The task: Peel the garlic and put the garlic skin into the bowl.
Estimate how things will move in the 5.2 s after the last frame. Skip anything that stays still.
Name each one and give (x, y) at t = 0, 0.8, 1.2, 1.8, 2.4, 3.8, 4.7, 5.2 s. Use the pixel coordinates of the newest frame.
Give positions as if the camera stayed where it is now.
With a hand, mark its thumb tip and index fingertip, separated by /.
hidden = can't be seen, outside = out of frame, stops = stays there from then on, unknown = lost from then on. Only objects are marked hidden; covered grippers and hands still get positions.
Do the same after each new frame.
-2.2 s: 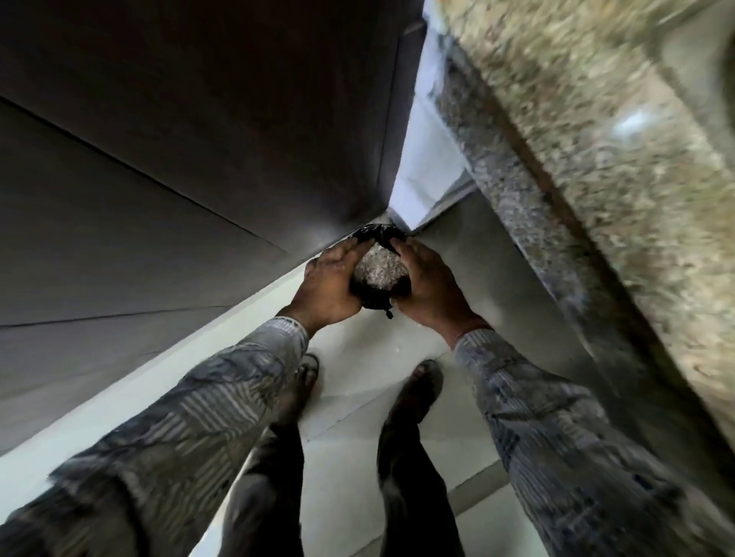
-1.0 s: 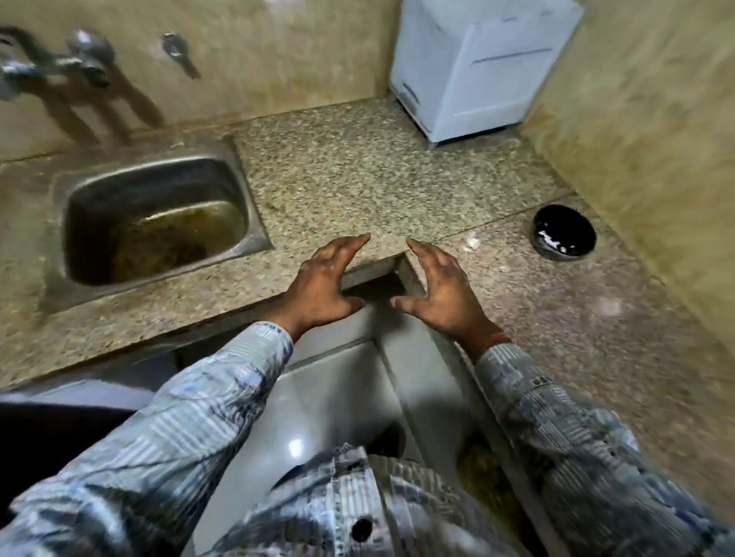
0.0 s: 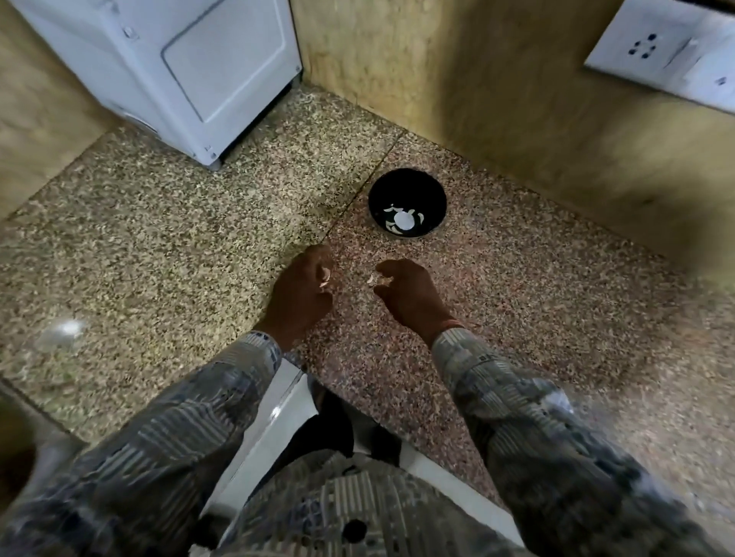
garlic clove: hidden hidden hidden hidden (376, 307) (386, 277) stops
left hand: (328, 298)/(326, 256) (316, 290)/(323, 279) (340, 294)/(345, 285) (365, 302)/(364, 304) (363, 300)/(366, 302) (375, 295)/(375, 303) (316, 295)/(313, 302) (339, 347)/(348, 331)
right hand: (375, 292)/(376, 272) (391, 226)/(389, 223) (360, 297)/(362, 289) (378, 298)/(380, 307) (377, 303)/(386, 313) (395, 293)/(394, 287) (393, 308)/(394, 299) (411, 315)/(408, 308)

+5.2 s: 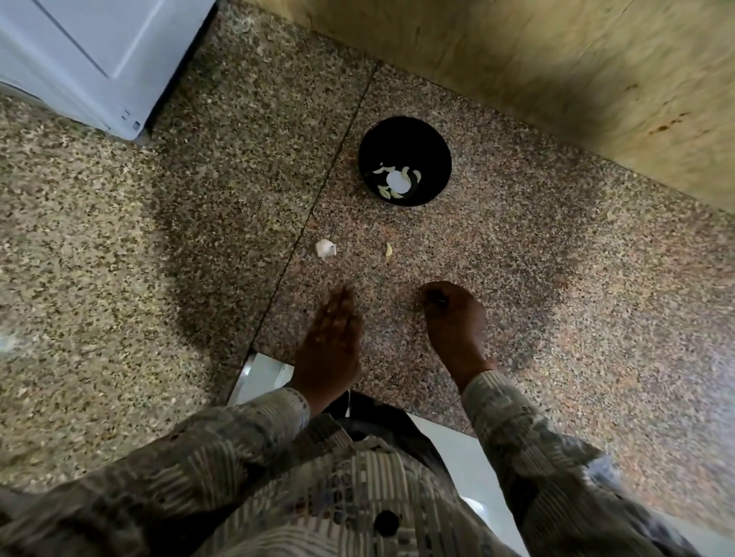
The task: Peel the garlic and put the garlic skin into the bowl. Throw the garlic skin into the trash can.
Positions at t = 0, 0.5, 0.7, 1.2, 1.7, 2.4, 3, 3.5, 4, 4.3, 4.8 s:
bits of garlic skin: hidden hidden hidden hidden hidden (290, 460) outside hidden hidden hidden hidden
left hand: (352, 341)/(357, 321) (341, 349)/(335, 365) (376, 406)/(356, 419) (362, 396)/(380, 401) (366, 396)/(377, 400) (284, 485)/(298, 490) outside outside outside outside outside
right hand: (428, 295)/(423, 287) (434, 274)/(427, 269) (421, 289)/(414, 294) (368, 330)/(360, 331) (349, 416)/(340, 419) (280, 460)/(276, 464) outside outside outside outside outside

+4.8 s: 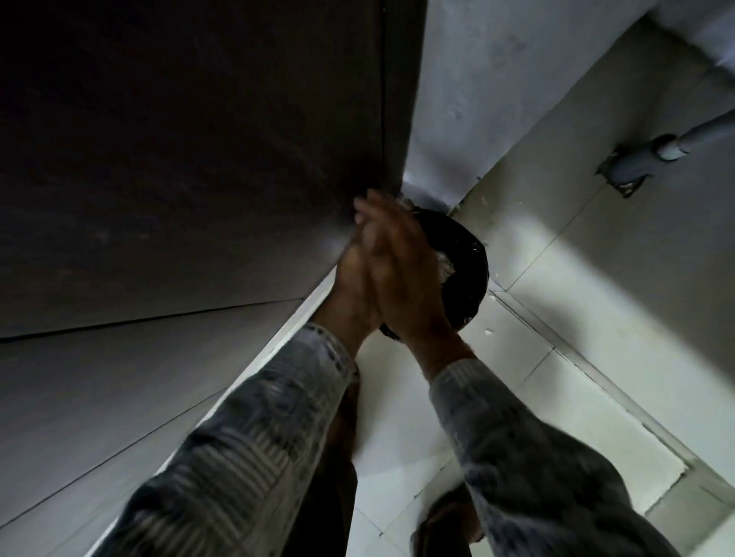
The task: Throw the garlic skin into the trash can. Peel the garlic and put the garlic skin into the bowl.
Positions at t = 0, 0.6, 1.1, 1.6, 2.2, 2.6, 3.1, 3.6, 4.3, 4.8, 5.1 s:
left hand: (375, 219)/(399, 228) (409, 305)/(426, 235) unknown
right hand: (383, 234)/(374, 213) (426, 340)/(468, 243) unknown

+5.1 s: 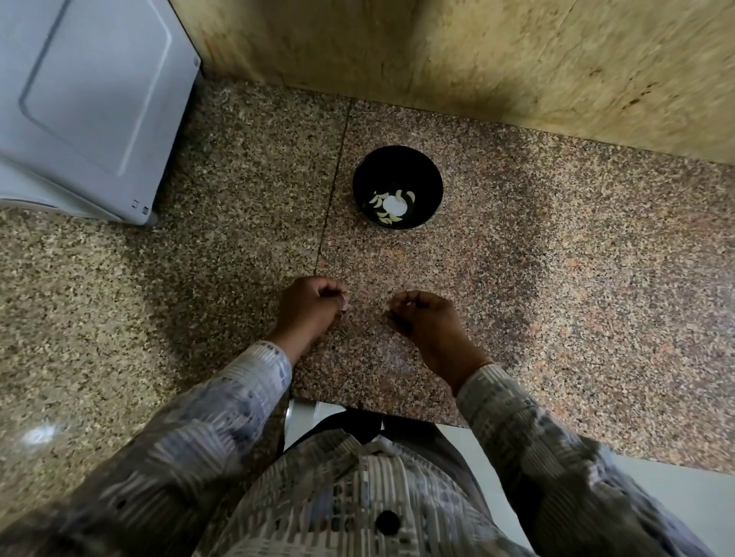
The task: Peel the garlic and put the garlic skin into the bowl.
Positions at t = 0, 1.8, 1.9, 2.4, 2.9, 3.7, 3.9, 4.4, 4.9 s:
partial white garlic bulb: (343, 303) (333, 293) (333, 293) (333, 293) (333, 293) (333, 293) hidden hidden hidden
garlic clove: (390, 306) (394, 318) (393, 317) (397, 314) (378, 317) (432, 310) (451, 308) (511, 281) (551, 278)
left hand: (346, 297)/(347, 292) (380, 320)/(385, 321) (380, 319)/(385, 320) (382, 314)/(391, 313) (377, 323)/(373, 332) (427, 309)/(428, 316) (437, 314)/(452, 316) (504, 277)/(504, 286) (542, 284)/(532, 283)
right hand: (396, 309)/(393, 304) (404, 316)/(408, 316) (398, 312)/(409, 316) (403, 318)/(404, 321) (422, 321)/(419, 321) (439, 313)/(431, 315) (461, 307)/(459, 311) (504, 281)/(509, 282) (539, 278)/(550, 283)

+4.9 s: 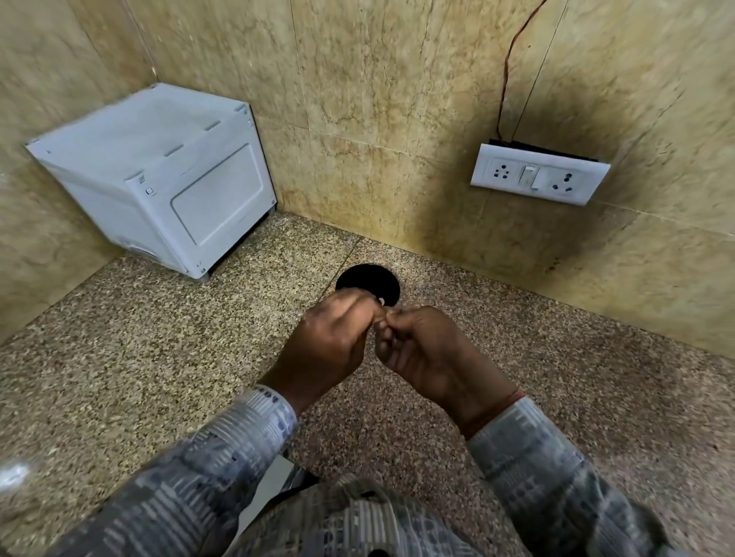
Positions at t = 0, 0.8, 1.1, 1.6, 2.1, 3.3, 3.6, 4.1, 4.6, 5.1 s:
garlic clove: (382, 314) (382, 302) (389, 304) (378, 314) (377, 316) (329, 326) (327, 330) (331, 336) (334, 340) (340, 338)
left hand: (368, 310)/(371, 314) (377, 302)/(379, 299) (375, 310)/(382, 303) (370, 316)/(375, 313) (367, 306)/(373, 301) (325, 334)/(330, 323) (322, 334)/(327, 324) (332, 350)/(334, 353) (341, 349)/(340, 353) (314, 358)/(316, 355)
right hand: (384, 319)/(380, 315) (390, 293)/(384, 302) (396, 306)/(389, 314) (387, 310)/(385, 319) (383, 319)/(374, 323) (340, 338)/(337, 330) (337, 343)/(331, 336) (339, 356)/(337, 354) (355, 380)/(350, 373) (348, 372)/(346, 363)

